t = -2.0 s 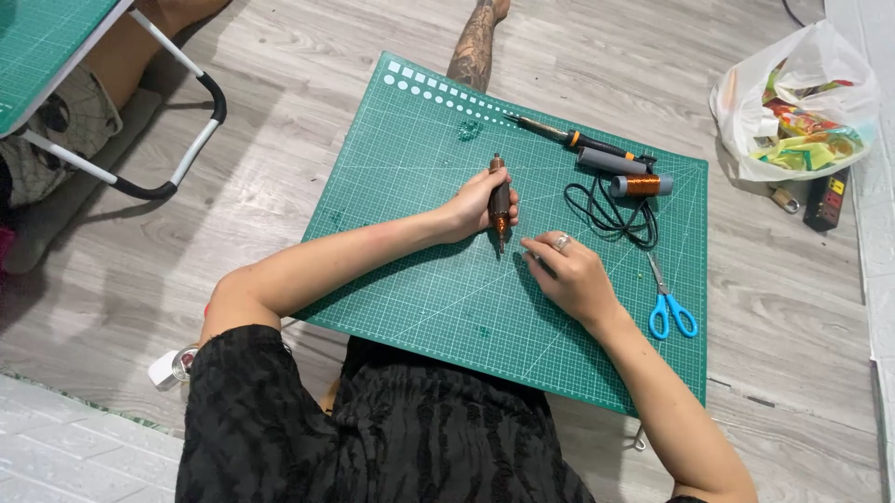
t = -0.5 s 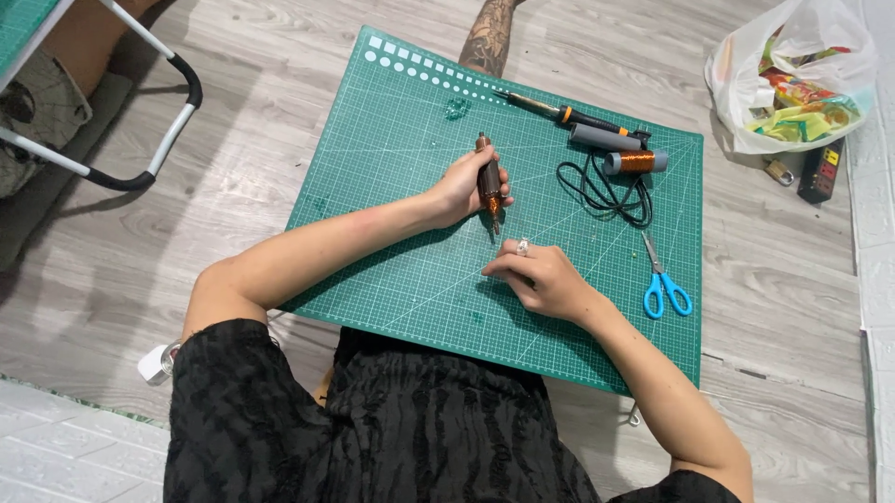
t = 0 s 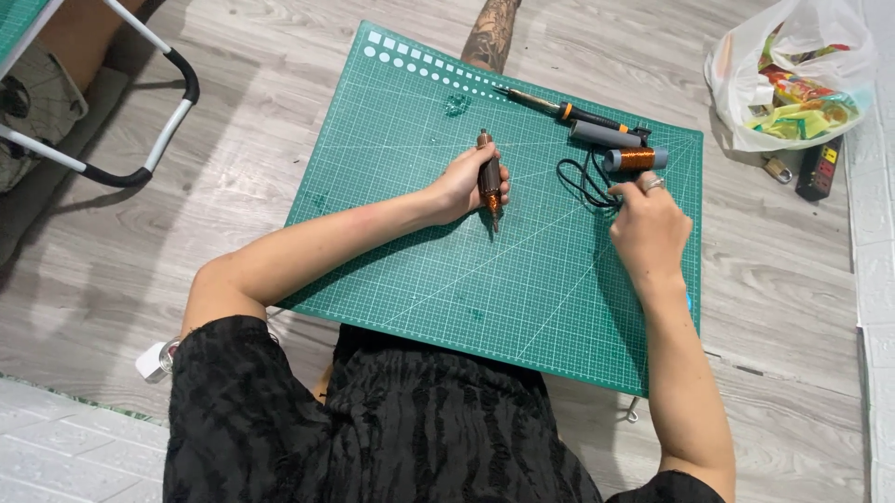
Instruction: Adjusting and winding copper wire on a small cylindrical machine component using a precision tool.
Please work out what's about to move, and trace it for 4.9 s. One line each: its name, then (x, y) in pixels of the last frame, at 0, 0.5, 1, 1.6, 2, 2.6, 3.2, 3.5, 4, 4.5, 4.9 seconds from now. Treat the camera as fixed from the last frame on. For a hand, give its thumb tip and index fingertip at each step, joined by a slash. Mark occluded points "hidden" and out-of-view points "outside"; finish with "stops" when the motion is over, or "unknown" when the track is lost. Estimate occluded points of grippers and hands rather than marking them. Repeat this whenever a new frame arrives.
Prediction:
small motor rotor with copper windings: (489, 179) (491, 177) (491, 176) (491, 175) (492, 176) (489, 174) (489, 176) (491, 180) (502, 200) (500, 203) (504, 220)
left hand: (489, 141)/(496, 154) (491, 140)/(497, 152) (488, 139)/(497, 151) (488, 137)/(496, 150) (487, 139)/(496, 151) (486, 136)/(494, 149) (488, 138)/(494, 151) (495, 143)/(500, 155) (520, 182)/(519, 193) (524, 190)/(525, 199) (523, 214)/(529, 216)
right hand: (638, 201)/(613, 195) (591, 213)/(584, 181) (518, 234)/(508, 218) (504, 244)/(506, 244) (524, 253)/(513, 240) (536, 260)/(515, 276) (653, 206)/(624, 197) (620, 219)/(606, 203) (538, 222)/(543, 202) (540, 228)/(524, 222) (555, 225)/(543, 216)

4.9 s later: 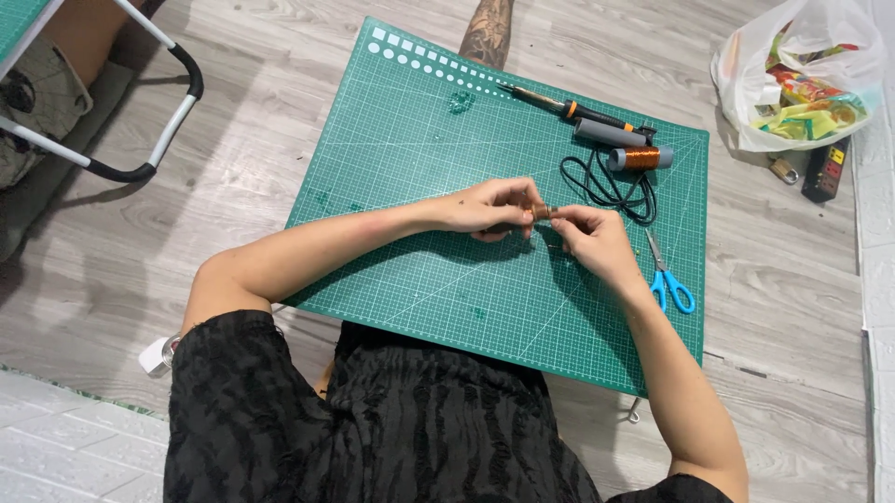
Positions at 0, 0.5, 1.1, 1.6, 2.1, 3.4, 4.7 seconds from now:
small motor rotor with copper windings: (508, 219) (506, 238) (513, 217) (512, 229) (514, 236) (514, 199) (522, 237)
left hand: (527, 213)/(533, 215) (520, 260)/(538, 211) (537, 229)/(535, 206) (532, 246)/(541, 209) (532, 259)/(543, 227) (541, 208)/(533, 182) (533, 250)/(545, 230)
right hand: (558, 224)/(547, 216) (545, 219)/(549, 215) (549, 226)/(542, 222) (558, 222)/(550, 216) (559, 213)/(559, 216) (573, 222)/(548, 214) (553, 228)/(560, 235)

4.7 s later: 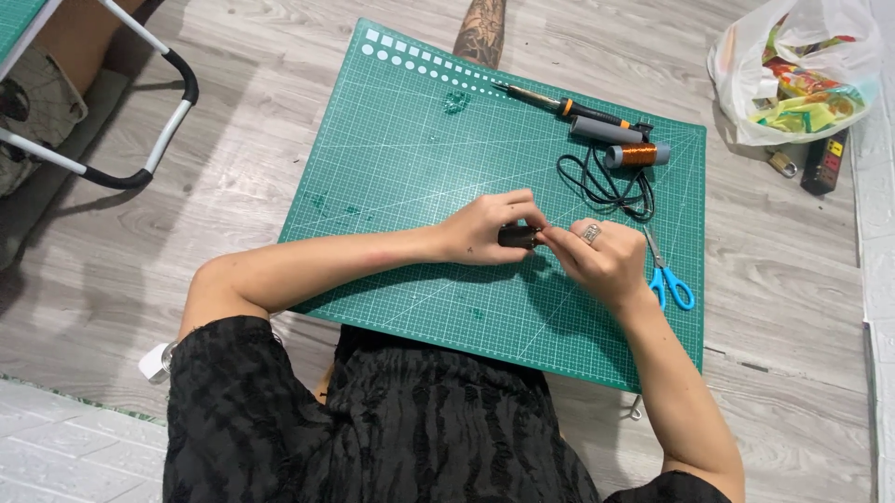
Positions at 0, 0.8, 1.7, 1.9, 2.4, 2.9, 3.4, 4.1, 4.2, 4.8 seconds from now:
small motor rotor with copper windings: (517, 236) (516, 246) (518, 230) (511, 212) (519, 250) (518, 240) (517, 226) (521, 237) (520, 231) (521, 243)
left hand: (529, 249)/(540, 229) (533, 251)/(534, 244) (534, 238)/(539, 222) (533, 220)/(531, 205) (534, 258)/(537, 253) (533, 247)/(542, 222) (535, 236)/(535, 224) (538, 249)/(547, 218) (538, 239)/(547, 212) (536, 251)/(542, 242)
right hand: (548, 226)/(555, 234) (552, 221)/(548, 223) (550, 232)/(558, 239) (551, 222)/(551, 223) (555, 215)/(556, 220) (554, 229)/(566, 239) (566, 219)/(572, 238) (567, 224)/(566, 233) (562, 225)/(558, 232) (570, 212)/(563, 218)

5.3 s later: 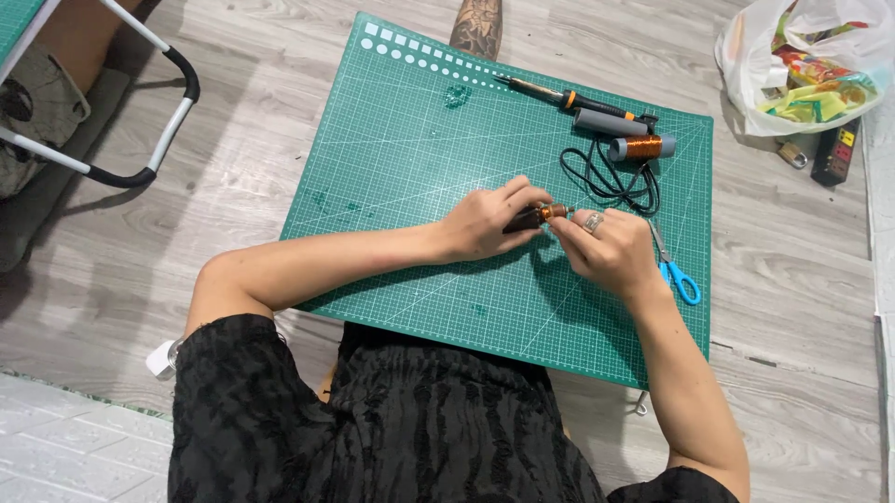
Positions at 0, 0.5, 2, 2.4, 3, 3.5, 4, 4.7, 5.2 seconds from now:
small motor rotor with copper windings: (523, 221) (525, 226) (521, 219) (525, 225) (526, 224) (525, 224) (522, 211) (521, 213) (527, 239)
left hand: (539, 227)/(550, 196) (543, 234)/(550, 220) (538, 222)/(542, 219) (543, 236)/(544, 232) (541, 236)/(545, 230) (538, 233)/(546, 228) (538, 219)/(538, 207) (541, 218)/(542, 208) (541, 250)/(549, 235)
right hand: (563, 218)/(562, 224) (566, 211)/(566, 228) (561, 212)/(570, 224) (629, 177)/(625, 169) (698, 153)/(704, 137) (725, 157)/(798, 123) (656, 178)/(717, 129) (551, 214)/(549, 219) (571, 210)/(557, 206)

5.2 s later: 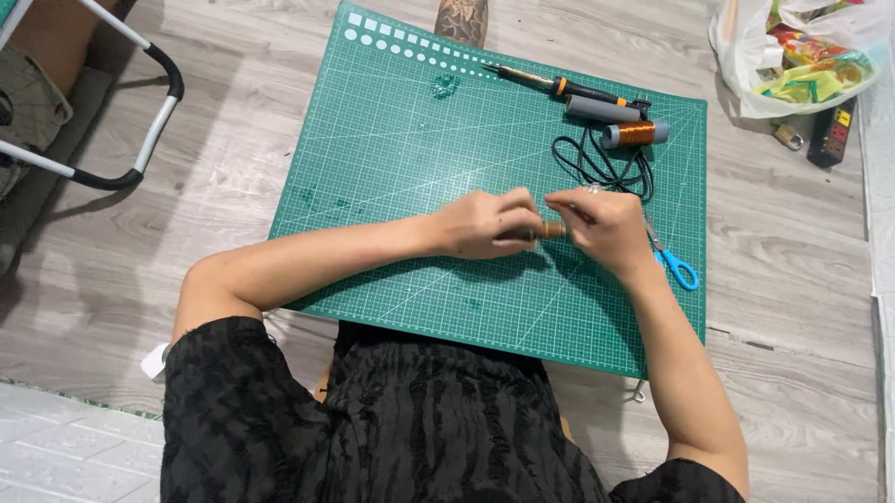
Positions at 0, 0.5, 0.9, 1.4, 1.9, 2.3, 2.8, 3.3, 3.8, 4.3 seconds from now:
small motor rotor with copper windings: (517, 232) (515, 225) (511, 209) (512, 224) (516, 231) (513, 221) (509, 209) (507, 202) (513, 218) (515, 229)
left hand: (532, 242)/(539, 227) (530, 234)/(541, 201) (533, 218)/(536, 201) (531, 230)/(532, 220) (528, 241)/(537, 215) (531, 229)/(532, 209) (531, 216)/(529, 194) (531, 207)/(527, 185) (534, 227)/(534, 206) (536, 236)/(535, 221)
right hand: (561, 201)/(547, 197) (549, 212)/(546, 214) (547, 213)/(545, 214) (558, 219)/(544, 214) (557, 209)/(552, 212) (554, 218)/(550, 222) (558, 210)/(544, 213) (547, 212)/(537, 209) (561, 211)/(544, 202) (566, 198)/(564, 204)

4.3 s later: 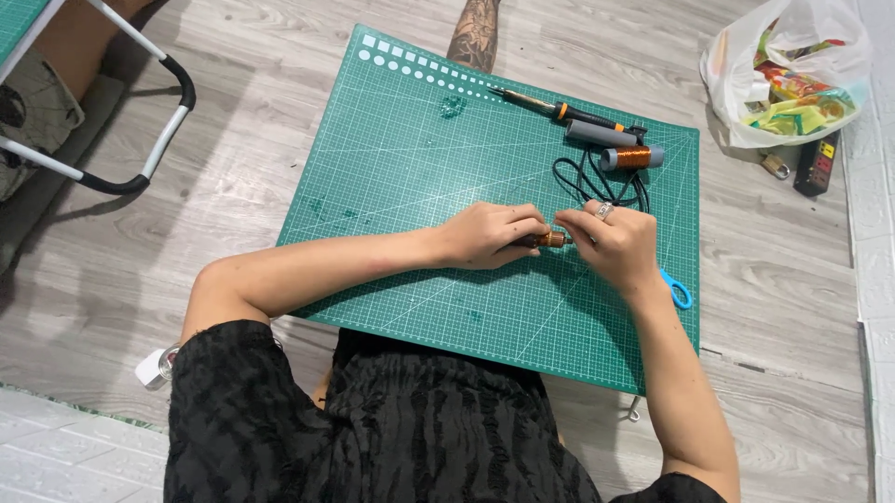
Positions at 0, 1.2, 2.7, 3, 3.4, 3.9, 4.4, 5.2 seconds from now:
small motor rotor with copper windings: (519, 240) (521, 230) (521, 238) (523, 243) (518, 223) (514, 216) (524, 246) (522, 247)
left hand: (539, 248)/(538, 234) (535, 233)/(538, 220) (537, 247)/(543, 231) (538, 253)/(541, 237) (537, 231)/(541, 210) (533, 221)/(533, 204) (538, 256)/(542, 244) (538, 257)/(541, 243)
right hand: (568, 212)/(567, 219) (550, 224)/(554, 228) (565, 212)/(564, 211) (566, 217)/(565, 219) (554, 225)/(552, 230) (557, 225)/(541, 222) (564, 228)/(549, 225) (564, 217)/(559, 220)

